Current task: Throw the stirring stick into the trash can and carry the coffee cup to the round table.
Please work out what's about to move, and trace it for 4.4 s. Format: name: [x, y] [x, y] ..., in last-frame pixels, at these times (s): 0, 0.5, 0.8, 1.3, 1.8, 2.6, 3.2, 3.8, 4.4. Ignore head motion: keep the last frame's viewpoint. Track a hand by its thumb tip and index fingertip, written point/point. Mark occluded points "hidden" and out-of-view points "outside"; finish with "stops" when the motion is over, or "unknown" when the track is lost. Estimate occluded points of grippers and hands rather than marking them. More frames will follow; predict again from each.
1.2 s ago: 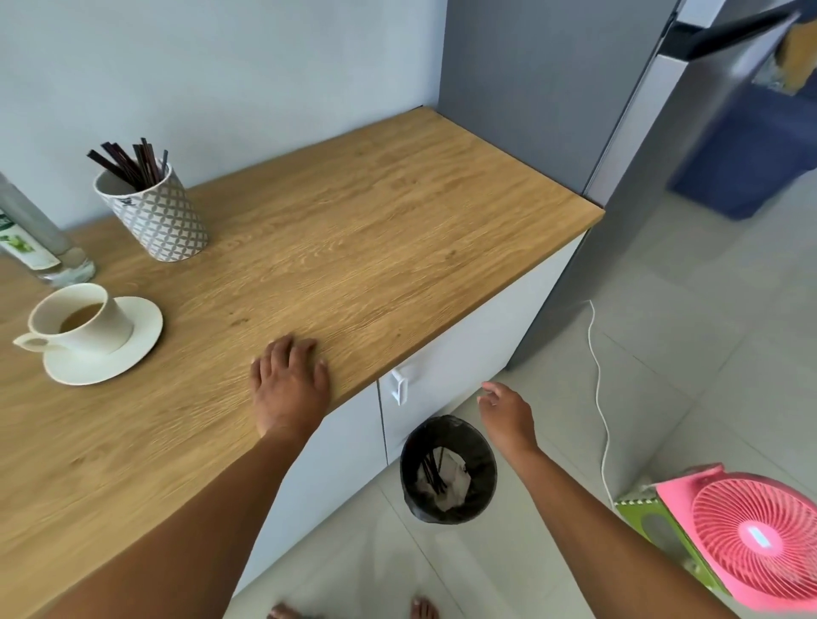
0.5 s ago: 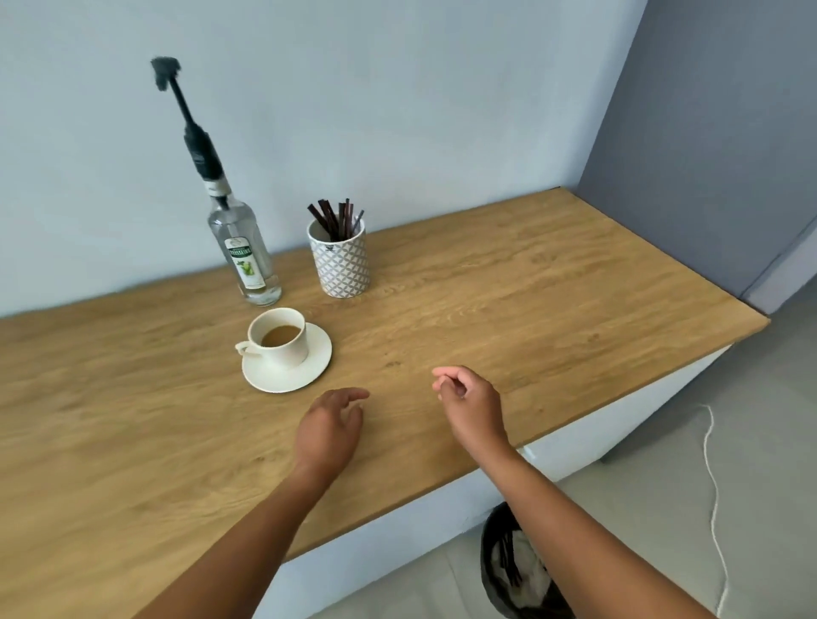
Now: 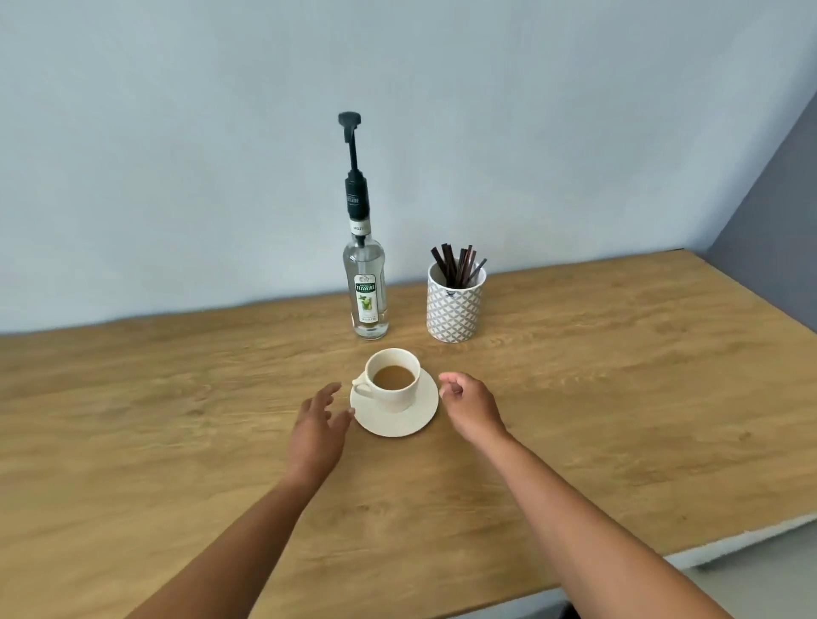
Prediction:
white coffee cup: [393, 379] [393, 379] [393, 379] [393, 379] [393, 379] [391, 379] [375, 396] [250, 491] outside
white saucer: [394, 402] [394, 402] [394, 402] [394, 402] [396, 403] [396, 406] [382, 420] [272, 510] outside
left hand: [351, 411]/[339, 387] [353, 395]/[353, 385] [355, 392]/[356, 384] [359, 392]/[354, 379] [355, 408]/[352, 401] [359, 414]/[360, 408] [345, 437]/[344, 430] [220, 562]/[212, 551] outside
right hand: [447, 386]/[439, 377] [410, 407]/[412, 361] [409, 402]/[406, 359] [412, 397]/[407, 357] [432, 371]/[429, 370] [423, 387]/[420, 373] [412, 396]/[402, 380] [303, 461]/[282, 443] outside

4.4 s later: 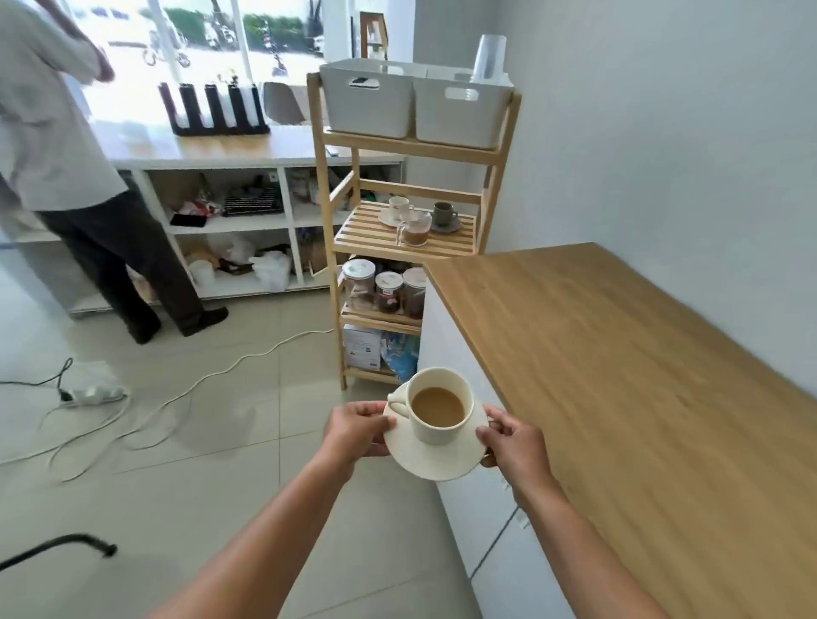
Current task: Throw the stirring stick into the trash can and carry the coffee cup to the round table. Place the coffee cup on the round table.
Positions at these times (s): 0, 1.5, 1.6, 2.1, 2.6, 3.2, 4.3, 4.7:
white coffee cup: [438, 406] outside outside outside outside outside outside outside
white saucer: [437, 434] outside outside outside outside outside outside outside
left hand: [391, 424]/[394, 413] outside outside outside outside outside outside outside
right hand: [482, 433]/[481, 405] outside outside outside outside outside outside outside

